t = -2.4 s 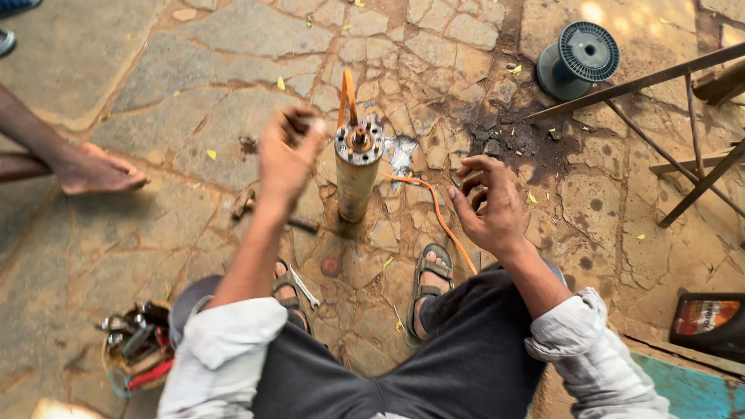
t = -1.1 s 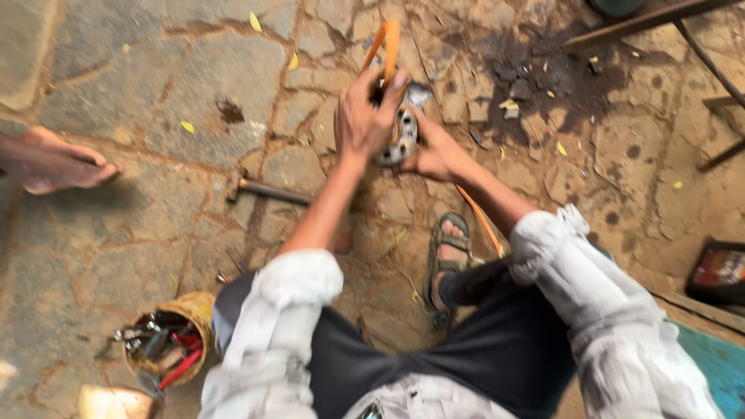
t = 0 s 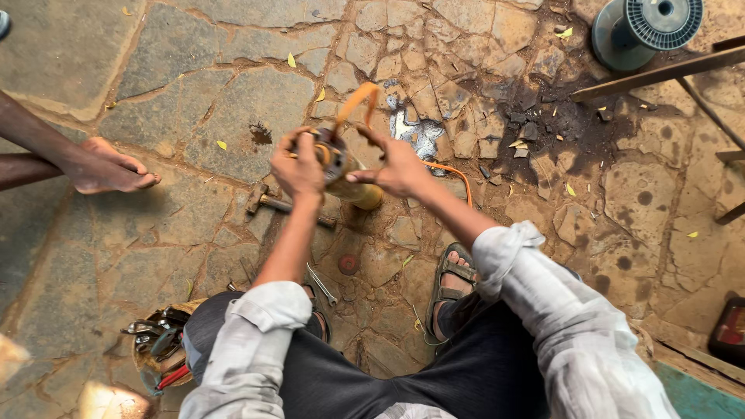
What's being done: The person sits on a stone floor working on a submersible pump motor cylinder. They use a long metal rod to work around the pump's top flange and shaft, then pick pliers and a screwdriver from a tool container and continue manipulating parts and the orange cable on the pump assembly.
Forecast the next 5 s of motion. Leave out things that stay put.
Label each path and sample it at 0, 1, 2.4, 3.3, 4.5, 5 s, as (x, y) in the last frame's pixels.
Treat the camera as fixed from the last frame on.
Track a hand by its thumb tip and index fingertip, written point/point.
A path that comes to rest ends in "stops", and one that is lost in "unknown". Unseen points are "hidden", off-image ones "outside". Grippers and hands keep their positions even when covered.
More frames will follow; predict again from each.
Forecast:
submersible pump motor cylinder: (340, 175) (379, 178) (377, 174) (377, 179) (377, 179) (378, 191)
orange flat cable: (436, 166) (436, 166) (366, 111) (468, 195) (468, 195) (469, 178)
green-handled screwdriver: hidden hidden hidden (296, 321) (240, 288) (452, 246)
left hand: (307, 135)/(309, 133) (402, 135)/(397, 136) (388, 119)/(382, 121) (271, 335)/(270, 336) (242, 297)/(244, 299) (417, 191)/(393, 173)
right hand: (350, 184)/(358, 130) (369, 224)/(406, 182) (382, 98)/(363, 81) (503, 156)/(498, 144) (394, 286)/(399, 249) (441, 229)/(429, 226)

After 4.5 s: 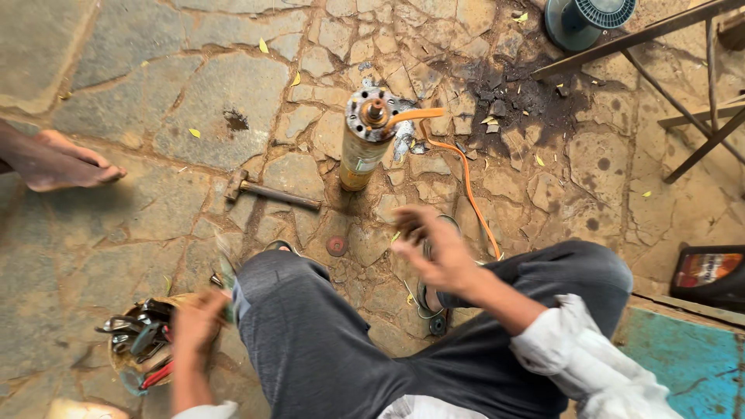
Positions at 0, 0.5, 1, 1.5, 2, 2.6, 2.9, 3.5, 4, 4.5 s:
orange flat cable: (448, 147) (450, 147) (434, 144) stops
green-handled screwdriver: (227, 274) (444, 202) (420, 190) (417, 185) (418, 186) (422, 183) (410, 191) (402, 190) (412, 187) (414, 181)
left hand: (230, 284)/(231, 287) (407, 149)/(382, 136) (377, 89)/(374, 107) (365, 80)/(379, 101) (366, 80)/(381, 98) (373, 81)/(383, 97) (372, 82)/(383, 100) (371, 79)/(379, 100) (375, 77)/(387, 98) (374, 75)/(384, 92)
right hand: (392, 246)/(394, 209) (432, 188)/(419, 188) (426, 220)/(428, 194) (425, 218)/(426, 188) (434, 232)/(421, 190) (442, 229)/(422, 187) (412, 221)/(413, 197) (398, 207)/(404, 187) (415, 211)/(418, 186) (418, 206)/(415, 186)

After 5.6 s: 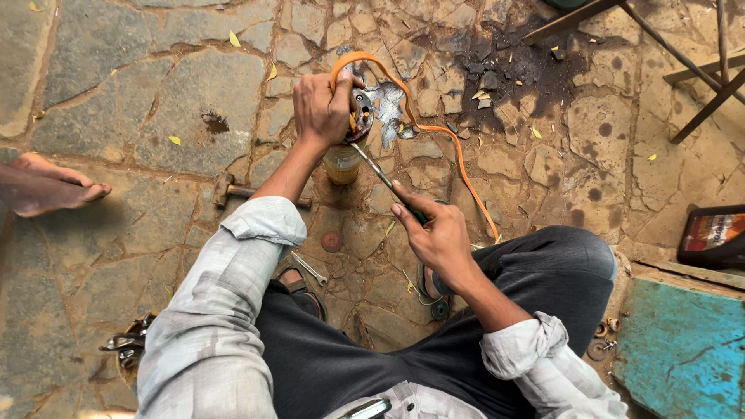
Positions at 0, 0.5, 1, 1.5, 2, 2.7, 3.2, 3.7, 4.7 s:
green-handled screwdriver: (390, 185) (369, 192) (393, 185) (395, 186) (382, 182) (386, 182) (370, 183) (379, 185) (381, 130)
left hand: (346, 71)/(362, 91) (344, 70)/(358, 83) (350, 69)/(356, 80) (353, 77)/(349, 64) (356, 82)/(357, 59) (358, 107)/(353, 103) (357, 109)/(353, 108) (375, 137)/(370, 123) (368, 176)/(362, 175)
right hand: (390, 205)/(391, 178) (366, 207)/(374, 182) (396, 207)/(400, 180) (398, 211)/(401, 184) (385, 197)/(388, 180) (386, 197)/(390, 176) (374, 195)/(378, 203) (380, 195)/(375, 201) (374, 162)/(370, 137)

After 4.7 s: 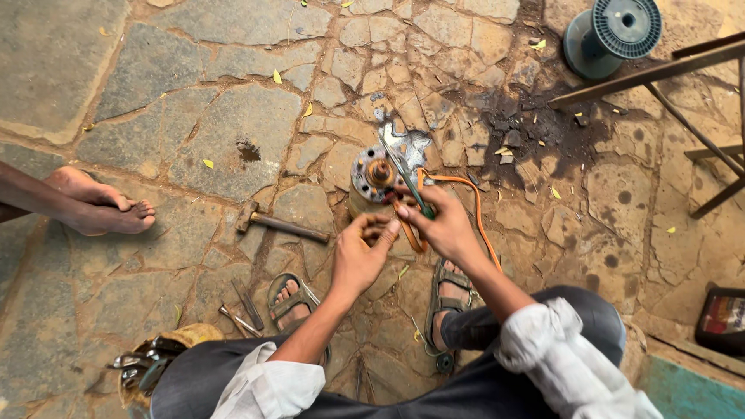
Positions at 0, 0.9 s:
submersible pump motor cylinder: (375, 183) (380, 202)
left hand: (391, 224)/(385, 221) (382, 223)/(399, 232)
right hand: (399, 213)/(397, 187) (405, 234)/(405, 215)

